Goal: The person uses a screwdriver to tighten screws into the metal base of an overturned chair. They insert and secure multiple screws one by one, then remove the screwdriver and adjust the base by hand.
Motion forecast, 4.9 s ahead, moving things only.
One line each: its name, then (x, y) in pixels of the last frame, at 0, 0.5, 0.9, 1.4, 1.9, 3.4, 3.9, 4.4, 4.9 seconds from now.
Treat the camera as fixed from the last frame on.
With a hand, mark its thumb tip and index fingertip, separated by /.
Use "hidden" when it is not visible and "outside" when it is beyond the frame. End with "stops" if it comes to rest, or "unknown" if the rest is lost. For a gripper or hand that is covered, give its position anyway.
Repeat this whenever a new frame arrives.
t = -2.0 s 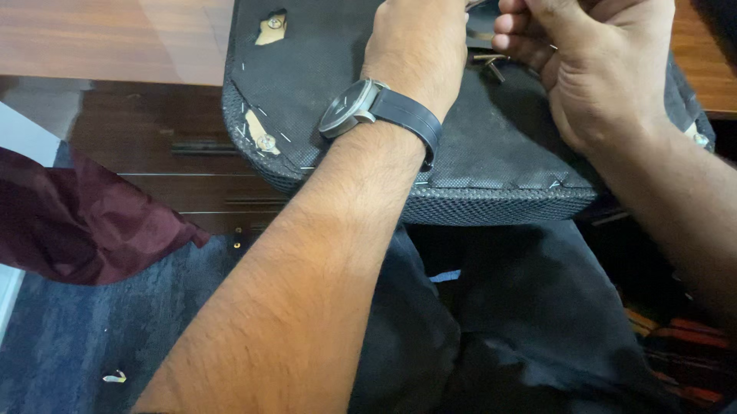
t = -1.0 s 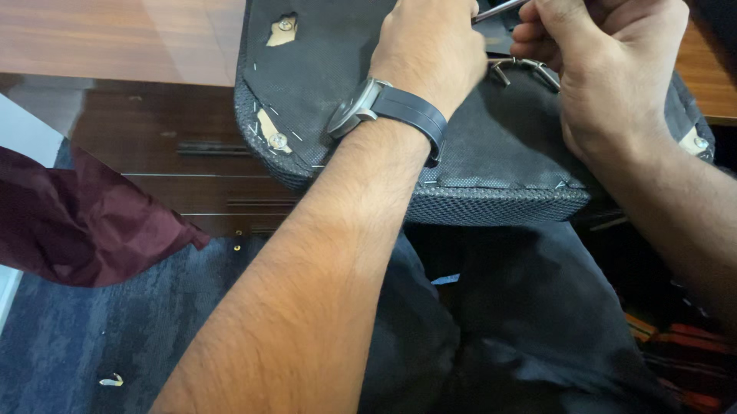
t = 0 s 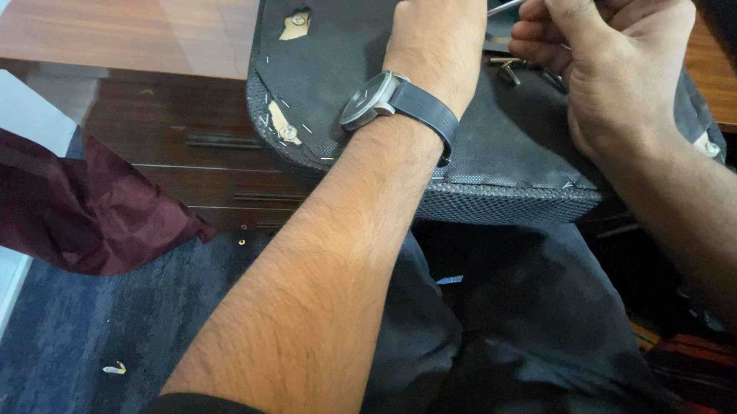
teal-handled screwdriver: (510, 5) (508, 8) (513, 8) outside (633, 49) (668, 80) (668, 82) (596, 100) (643, 90)
left hand: (462, 15)/(461, 10) (477, 0)/(472, 8) (472, 20)/(469, 14) (473, 5)/(469, 9) outside/(463, 4) (466, 18)/(475, 13) (452, 25)/(469, 21) (455, 18)/outside (458, 12)/(468, 8)
right hand: (568, 0)/(542, 10) outside outside/(525, 8) (509, 11)/outside (605, 63)/outside (664, 107)/(711, 50) (659, 114)/(718, 61) (584, 144)/(619, 80) (648, 110)/(684, 69)

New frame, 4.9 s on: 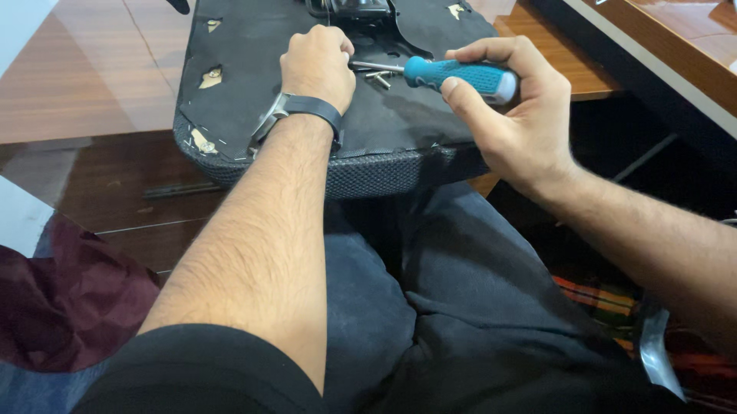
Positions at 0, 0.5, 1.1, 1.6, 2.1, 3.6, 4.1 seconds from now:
teal-handled screwdriver: (443, 76) (445, 70) (426, 69) (389, 67) (391, 62) (393, 76) (387, 50)
left hand: (344, 56)/(350, 52) (339, 62)/(351, 43) (353, 60)/(351, 41) (353, 62)/(351, 55) (354, 52)/(349, 45) (365, 52)/(355, 49) (363, 44)/(352, 43)
right hand: (450, 87)/(462, 58) (451, 83)/(466, 51) (441, 90)/(466, 37) (400, 94)/(420, 54) (410, 92)/(423, 47) (403, 112)/(415, 56) (405, 77)/(425, 19)

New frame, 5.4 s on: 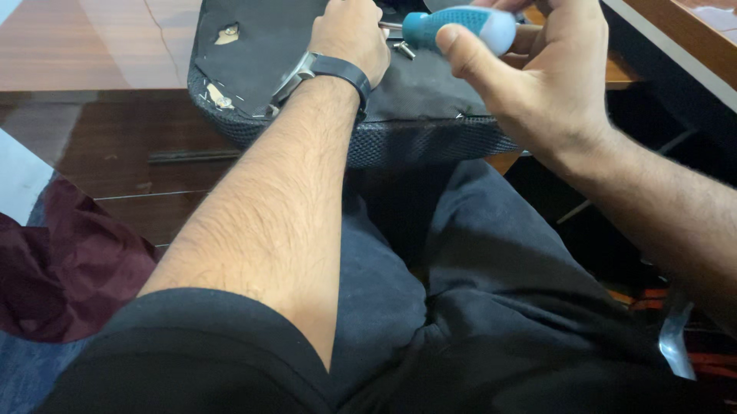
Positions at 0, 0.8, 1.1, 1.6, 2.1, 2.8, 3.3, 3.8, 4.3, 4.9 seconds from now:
teal-handled screwdriver: (449, 30) (429, 33) (445, 31) (457, 26) (456, 23) (429, 42) (424, 48) (434, 57) (441, 49) (447, 52)
right hand: (455, 51)/(488, 1) (452, 76)/(466, 24) (464, 35)/(482, 37) (451, 44)/(465, 38) (469, 54)/(486, 6) (431, 71)/(453, 47) (425, 82)/(422, 57) (425, 105)/(435, 36) (432, 97)/(446, 26) (440, 92)/(446, 32)

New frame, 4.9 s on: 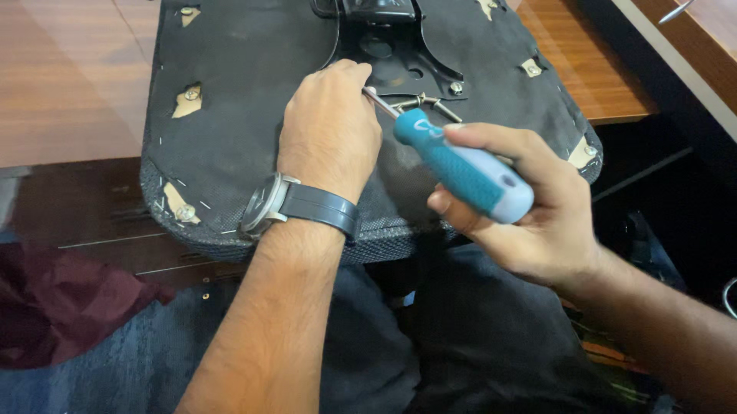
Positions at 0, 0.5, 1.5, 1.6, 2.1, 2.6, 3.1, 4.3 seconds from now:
teal-handled screwdriver: (454, 159) (478, 155) (491, 150) (497, 151) (526, 152) (519, 151) (512, 142) (509, 134)
left hand: (365, 88)/(368, 79) (368, 92)/(368, 67) (367, 93)/(368, 73) (368, 92)/(370, 77) (358, 103)/(374, 81) (365, 61)/(363, 58) (364, 64)/(356, 55) (366, 65)/(360, 64)
right hand: (442, 205)/(453, 135) (469, 183)/(490, 126) (481, 169)/(510, 119) (488, 171)/(518, 124) (517, 172)/(550, 125) (511, 174)/(546, 127) (503, 166)/(538, 117) (510, 155)/(528, 112)

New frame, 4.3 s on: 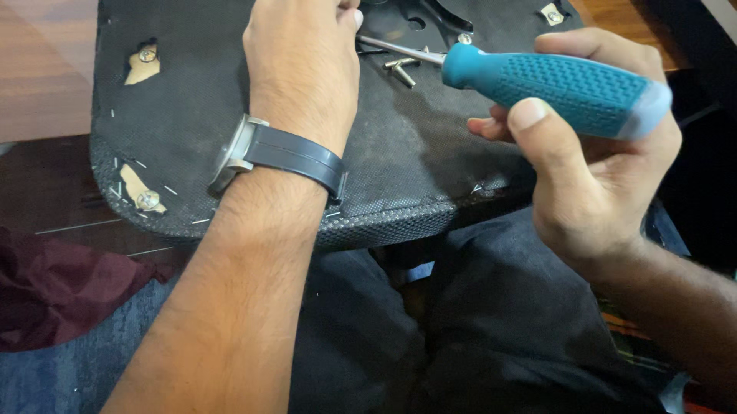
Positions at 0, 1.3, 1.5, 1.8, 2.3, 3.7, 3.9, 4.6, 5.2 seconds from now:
teal-handled screwdriver: (530, 83) (541, 69) (552, 63) (553, 57) (547, 56) (559, 51) (483, 36) (617, 47) (614, 61)
left hand: (358, 9)/(351, 9) (371, 26)/(376, 10) (371, 26)/(378, 11) (373, 28)/(375, 10) (372, 28)/(374, 12) (377, 28)/(373, 16) (377, 36)/(374, 24) (371, 32)/(357, 37) (387, 31)/(369, 36)
right hand: (529, 110)/(554, 54) (617, 81)/(577, 59) (649, 81)/(595, 54) (655, 62)/(579, 70) (616, 75)/(657, 12) (581, 56)/(588, 27) (613, 11)/outside (578, 48)/(549, 45) (549, 55)/(517, 74)

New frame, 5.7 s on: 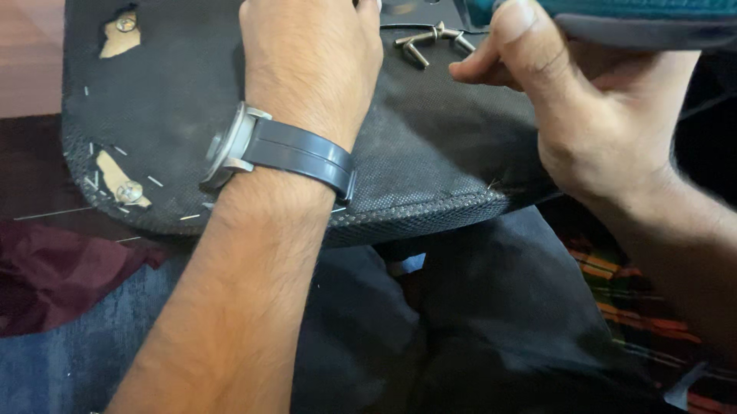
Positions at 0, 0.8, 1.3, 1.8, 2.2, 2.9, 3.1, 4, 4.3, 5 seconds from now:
teal-handled screwdriver: (599, 20) (627, 16) (614, 5) outside outside (564, 28) (532, 54) outside outside (638, 27)
left hand: outside outside/(341, 16) unknown
right hand: (513, 35)/(500, 38) (532, 40)/(525, 28) (525, 39)/(526, 15) (517, 23)/outside (484, 16)/outside (462, 46)/outside (454, 63)/outside outside outside (534, 8)/outside

